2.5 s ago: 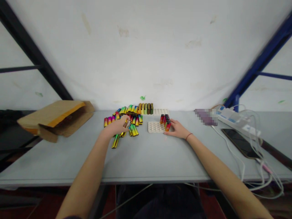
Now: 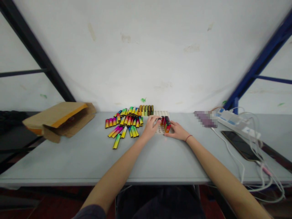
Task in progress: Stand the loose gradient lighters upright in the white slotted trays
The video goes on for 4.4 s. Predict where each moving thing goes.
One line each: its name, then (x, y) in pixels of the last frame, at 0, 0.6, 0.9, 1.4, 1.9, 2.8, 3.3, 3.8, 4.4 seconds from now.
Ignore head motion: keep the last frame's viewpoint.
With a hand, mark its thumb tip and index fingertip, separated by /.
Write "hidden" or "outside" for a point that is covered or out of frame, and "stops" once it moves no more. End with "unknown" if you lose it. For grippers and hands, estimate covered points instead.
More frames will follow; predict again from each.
green-yellow gradient lighter: (133, 131) (133, 131) (133, 131) (135, 123) (137, 117) (142, 119) (145, 120) (148, 119) (161, 123)
left hand: (160, 119)/(160, 119) (161, 122)/(163, 118) (161, 123)/(162, 118) (137, 128)/(129, 128) (144, 116)/(141, 118) unknown

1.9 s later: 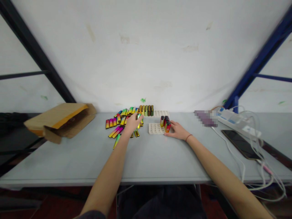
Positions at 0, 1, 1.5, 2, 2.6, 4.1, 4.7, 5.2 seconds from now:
green-yellow gradient lighter: (137, 117) (142, 119) (145, 120) (148, 119) (161, 123) stops
green-yellow gradient lighter: (137, 133) (137, 133) (137, 133) (137, 133) (137, 133) (136, 133) (148, 121) (148, 121)

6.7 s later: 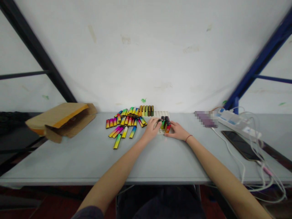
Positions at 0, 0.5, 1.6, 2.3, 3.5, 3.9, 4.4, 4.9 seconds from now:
blue-yellow gradient lighter: (133, 132) (133, 132) (137, 125) (144, 116) (149, 121) (153, 119) (162, 127) (163, 127)
left hand: (161, 122)/(161, 122) (163, 127)/(165, 122) (137, 129)/(135, 129) (143, 110)/(145, 115) (150, 115)/(150, 118) (157, 118)/(156, 119) (165, 128)/(166, 126) (165, 128)/(165, 127)

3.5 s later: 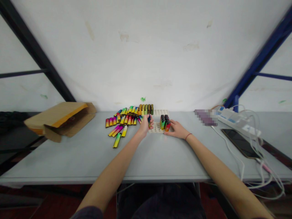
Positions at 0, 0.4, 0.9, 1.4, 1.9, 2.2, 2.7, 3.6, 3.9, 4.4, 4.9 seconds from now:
blue-yellow gradient lighter: (149, 120) (153, 118) (162, 125) stops
green-yellow gradient lighter: (117, 141) (117, 141) (117, 141) (117, 141) (117, 141) (117, 140) (131, 127) (147, 120) (148, 122) stops
left hand: (150, 114)/(150, 117) (157, 117)/(156, 117) (165, 127)/(166, 125) (165, 127)/(165, 125) (153, 125)/(152, 123) (121, 140)/(116, 136) (133, 128)/(131, 127) (149, 112)/(149, 115) (147, 113)/(151, 118) (149, 118)/(151, 120) (149, 118)/(151, 120)

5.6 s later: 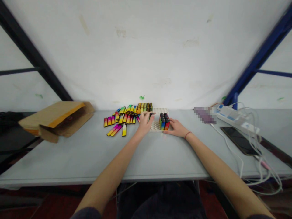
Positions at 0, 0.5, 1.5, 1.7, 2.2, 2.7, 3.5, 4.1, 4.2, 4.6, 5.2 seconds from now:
green-yellow gradient lighter: (151, 115) (157, 118) (157, 119) (157, 119) (157, 119) (157, 119) (157, 119) (157, 119) (157, 119) (157, 119) hidden
white-yellow gradient lighter: (124, 130) (124, 130) (131, 130) (132, 130) (142, 123) (146, 123) (146, 121) (146, 121) (145, 120) (149, 116) (156, 119)

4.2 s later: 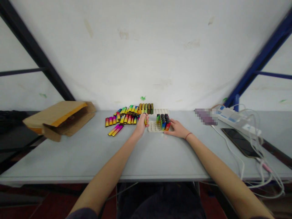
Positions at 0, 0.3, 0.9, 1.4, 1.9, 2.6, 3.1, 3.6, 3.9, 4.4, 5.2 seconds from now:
white-yellow gradient lighter: (146, 120) (150, 116) (156, 120) stops
pink-yellow gradient lighter: (113, 130) (113, 130) (113, 130) (113, 130) (122, 126) (131, 120) (143, 121) (147, 123) (147, 122) (150, 121) (155, 119)
purple-yellow gradient lighter: (118, 130) (118, 130) (118, 130) (118, 130) hidden hidden (126, 126) stops
left hand: (146, 112)/(146, 116) (152, 115)/(152, 116) (158, 121)/(159, 118) (138, 117)/(138, 116) unknown

